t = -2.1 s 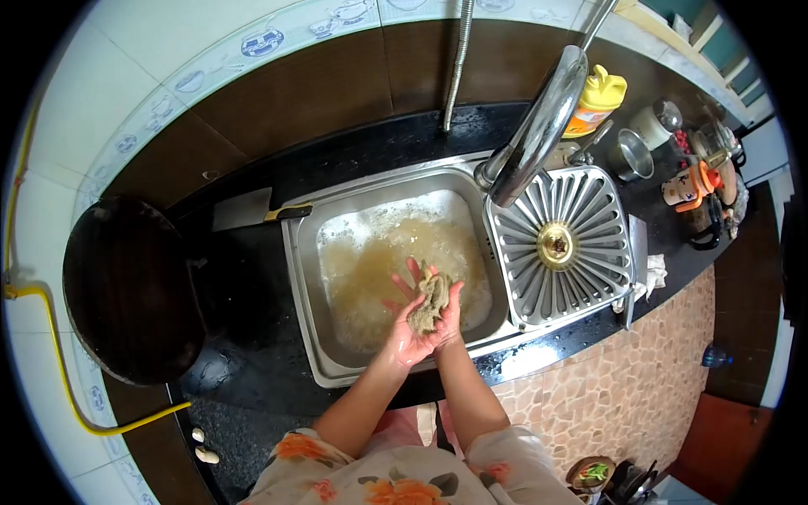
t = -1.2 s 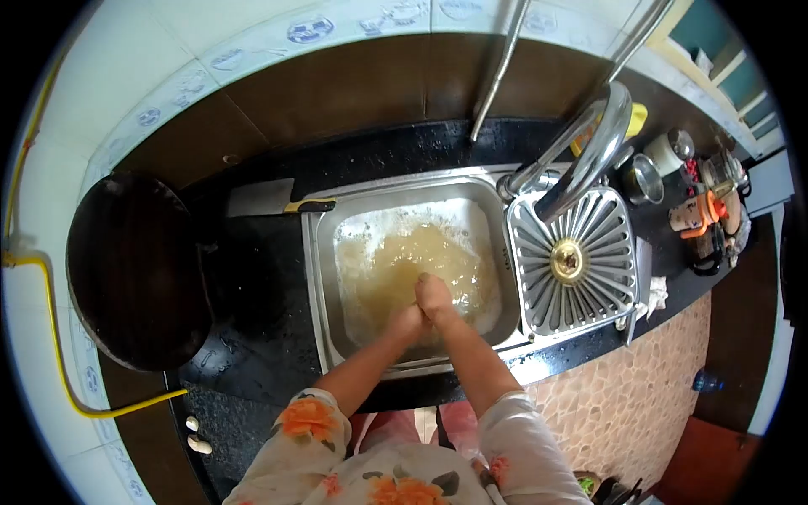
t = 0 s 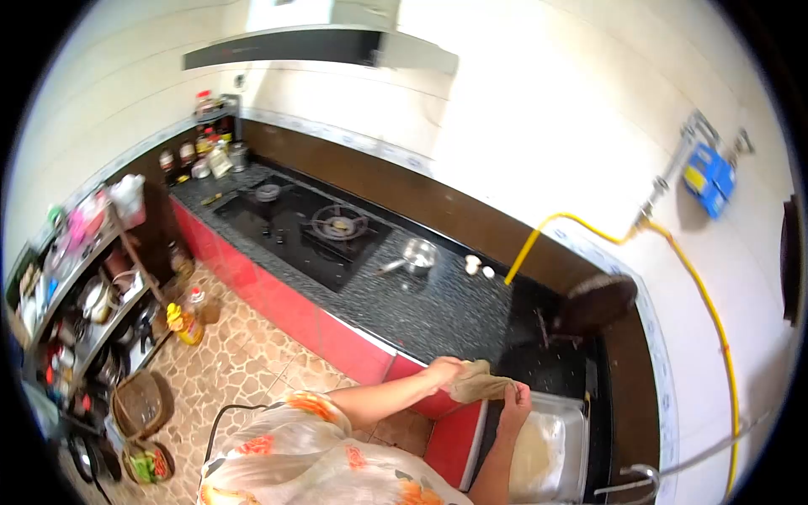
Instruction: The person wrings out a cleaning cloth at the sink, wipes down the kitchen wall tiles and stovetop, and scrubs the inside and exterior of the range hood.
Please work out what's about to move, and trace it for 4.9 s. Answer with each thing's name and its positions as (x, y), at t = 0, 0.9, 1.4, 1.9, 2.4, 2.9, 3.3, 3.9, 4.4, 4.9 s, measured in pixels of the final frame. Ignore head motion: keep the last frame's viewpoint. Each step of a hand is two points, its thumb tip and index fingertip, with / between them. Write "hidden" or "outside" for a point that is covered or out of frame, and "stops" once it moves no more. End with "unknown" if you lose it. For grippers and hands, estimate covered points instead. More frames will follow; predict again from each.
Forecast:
beige cleaning cloth with yellow trim: (477, 383) (192, 308) (190, 250) (187, 199) (213, 184) (270, 144) (267, 154) (301, 154) (296, 155) (297, 148)
left hand: (466, 368)/(468, 372) (191, 283)/(193, 274) (192, 242)/(199, 238) (195, 154)/(213, 139) (222, 125)/(236, 110) (252, 132)/(267, 129) (272, 137)/(282, 130) (306, 140)/(310, 138) (298, 141)/(311, 136) (298, 136)/(305, 133)
right hand: (507, 387)/(507, 386) (185, 239)/(183, 242) (197, 245)/(197, 242) (196, 199)/(204, 183) (226, 172)/(226, 167) (267, 142)/(270, 140) (277, 132)/(281, 135) (315, 134)/(306, 132) (293, 134)/(299, 134) (302, 124)/(310, 125)

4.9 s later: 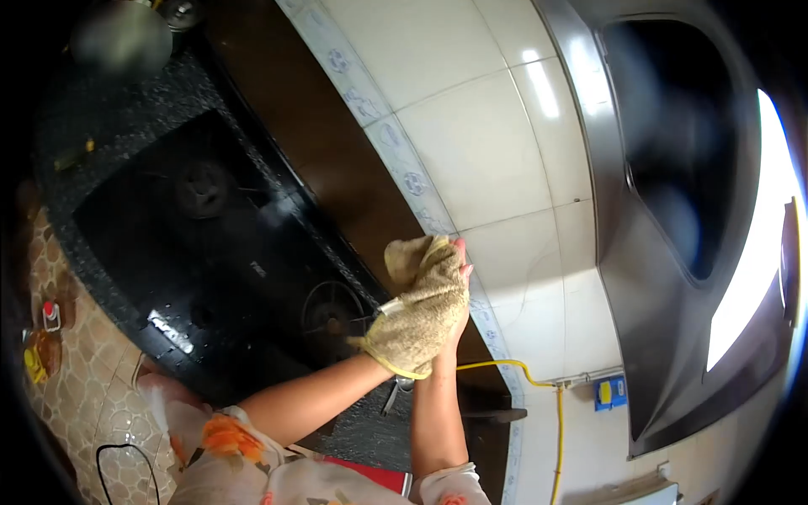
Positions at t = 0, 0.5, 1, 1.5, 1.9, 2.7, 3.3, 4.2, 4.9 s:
beige cleaning cloth with yellow trim: (418, 307) (436, 188) (551, 75) (588, 139) (526, 59) outside (511, 37) (568, 237) (487, 132)
left hand: (452, 302)/(445, 266) (452, 220)/(457, 191) (585, 86)/(593, 61) (588, 151)/(606, 146) (545, 81)/(560, 63) outside (532, 66)/(541, 43) (575, 263)/(585, 250) (471, 151)/(484, 136)
right hand: (470, 265)/(457, 238) (480, 178)/(475, 162) (550, 117)/(569, 95) (575, 149)/(594, 144) (539, 84)/(558, 71) outside (542, 64)/(549, 47) (577, 268)/(587, 257) (478, 156)/(503, 148)

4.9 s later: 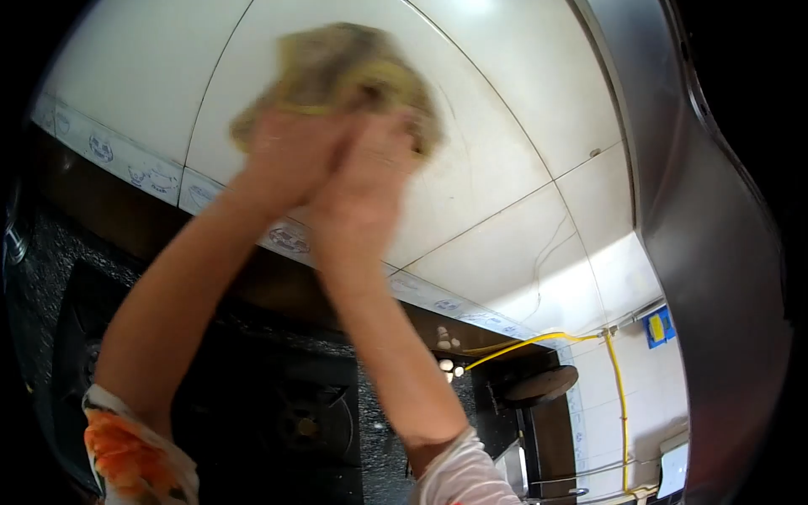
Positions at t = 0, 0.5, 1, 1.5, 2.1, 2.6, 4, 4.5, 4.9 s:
beige cleaning cloth with yellow trim: (341, 91) (476, 202) (305, 176) (383, 253) (400, 323) (200, 271) (162, 270) (268, 311) (351, 335)
left hand: (340, 139)/(352, 96) (481, 249)/(494, 226) (309, 214)/(312, 187) (384, 290)/(402, 263) (387, 331)/(397, 325) (181, 282)/(194, 272) (175, 287)/(174, 285) (280, 326)/(278, 324) (370, 351)/(366, 349)
right hand: (339, 158)/(381, 112) (479, 263)/(503, 239) (296, 241)/(315, 205) (373, 304)/(396, 281) (374, 339)/(382, 324) (177, 299)/(194, 283) (190, 298)/(192, 290) (307, 334)/(305, 331) (387, 349)/(383, 345)

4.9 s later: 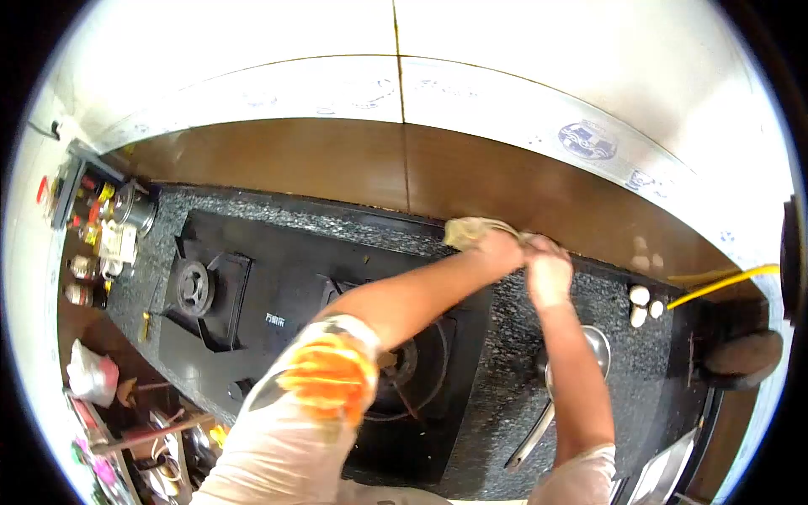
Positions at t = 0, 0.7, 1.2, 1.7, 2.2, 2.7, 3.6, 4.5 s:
beige cleaning cloth with yellow trim: (477, 232) (431, 211) (180, 218) (197, 225) (243, 234) (329, 248) (473, 298) (467, 406)
left hand: (510, 260)/(507, 256) (422, 230)/(425, 217) (174, 230)/(177, 226) (190, 228)/(197, 229) (229, 241)/(230, 247) (318, 262)/(312, 266) (499, 315)/(485, 310) (453, 447)/(451, 431)
right hand: (530, 255)/(525, 248) (479, 234)/(474, 223) (201, 223)/(198, 222) (216, 234)/(201, 236) (263, 244)/(245, 251) (357, 261)/(334, 268) (488, 342)/(473, 321) (446, 454)/(442, 438)

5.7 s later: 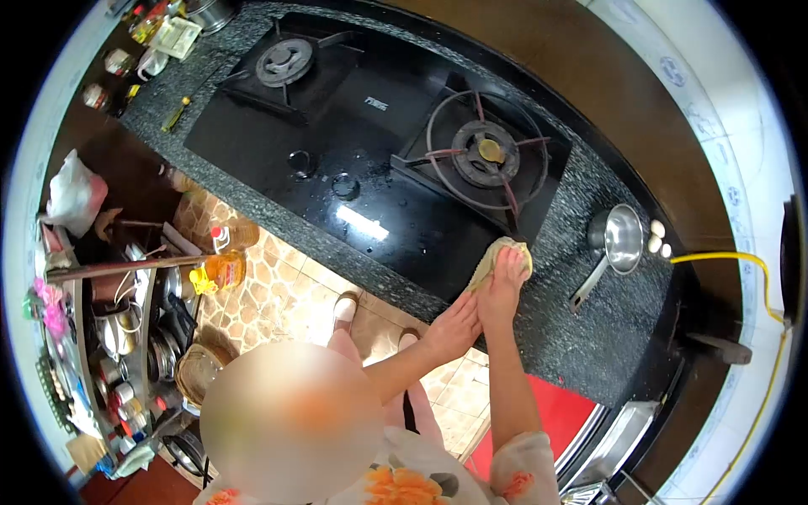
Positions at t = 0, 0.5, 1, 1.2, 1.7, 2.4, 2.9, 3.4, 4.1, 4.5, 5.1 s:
beige cleaning cloth with yellow trim: (501, 261) (399, 196) (328, 213) (310, 203) (261, 163) (426, 272) (531, 360) (612, 376) (644, 421) (609, 436) (590, 432)
left hand: (477, 330)/(485, 310) (378, 281)/(385, 259) (295, 239)/(311, 220) (276, 225)/(292, 206) (239, 197)/(246, 177) (384, 299)/(407, 287) (497, 384)/(520, 371) (592, 393)/(603, 386) (656, 412)/(652, 410) (624, 421)/(623, 415) (608, 409)/(604, 403)
right hand: (490, 275)/(505, 249) (378, 212)/(395, 182) (325, 231)/(337, 205) (306, 230)/(313, 204) (247, 189)/(254, 166) (423, 310)/(428, 286) (524, 389)/(530, 376) (602, 392)/(608, 386) (645, 429)/(643, 426) (598, 449)/(593, 452) (585, 455)/(578, 452)

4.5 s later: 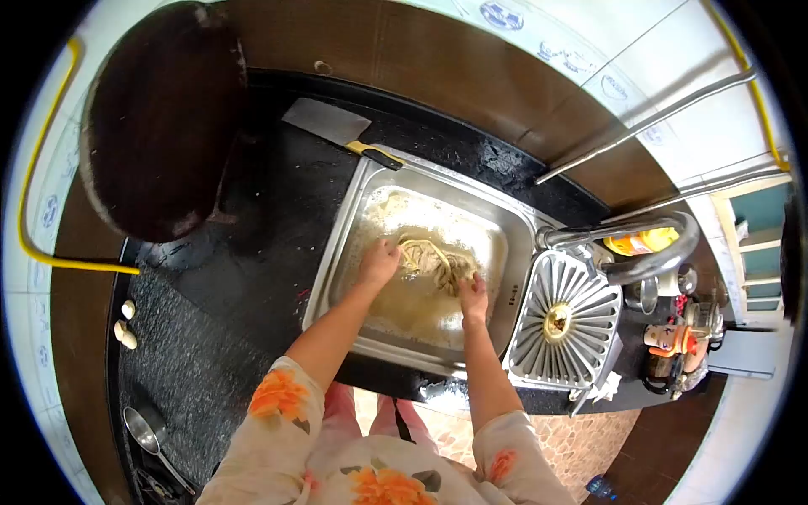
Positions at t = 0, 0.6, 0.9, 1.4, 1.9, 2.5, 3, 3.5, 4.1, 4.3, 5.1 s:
beige cleaning cloth with yellow trim: (432, 260) (423, 290) (444, 304) (421, 293) (442, 304) (461, 301) (440, 299) (427, 299) (446, 302) (439, 293) (458, 303)
left hand: (395, 245)/(387, 240) (379, 267)/(371, 271) (452, 282)/(445, 281) (374, 269)/(361, 267) (429, 286)/(425, 281) (461, 288)/(457, 286) (458, 307)/(456, 296) (442, 292)/(447, 297) (453, 300)/(456, 309) (452, 303)/(450, 311) (461, 303)/(451, 331)
right hand: (457, 277)/(470, 270) (476, 280)/(471, 285) (464, 278)/(448, 281) (466, 290)/(461, 293) (463, 285)/(454, 285) (463, 288)/(453, 285) (463, 286)/(445, 290) (441, 312)/(444, 295) (442, 263)/(433, 249) (427, 266)/(418, 261) (465, 262)/(456, 235)

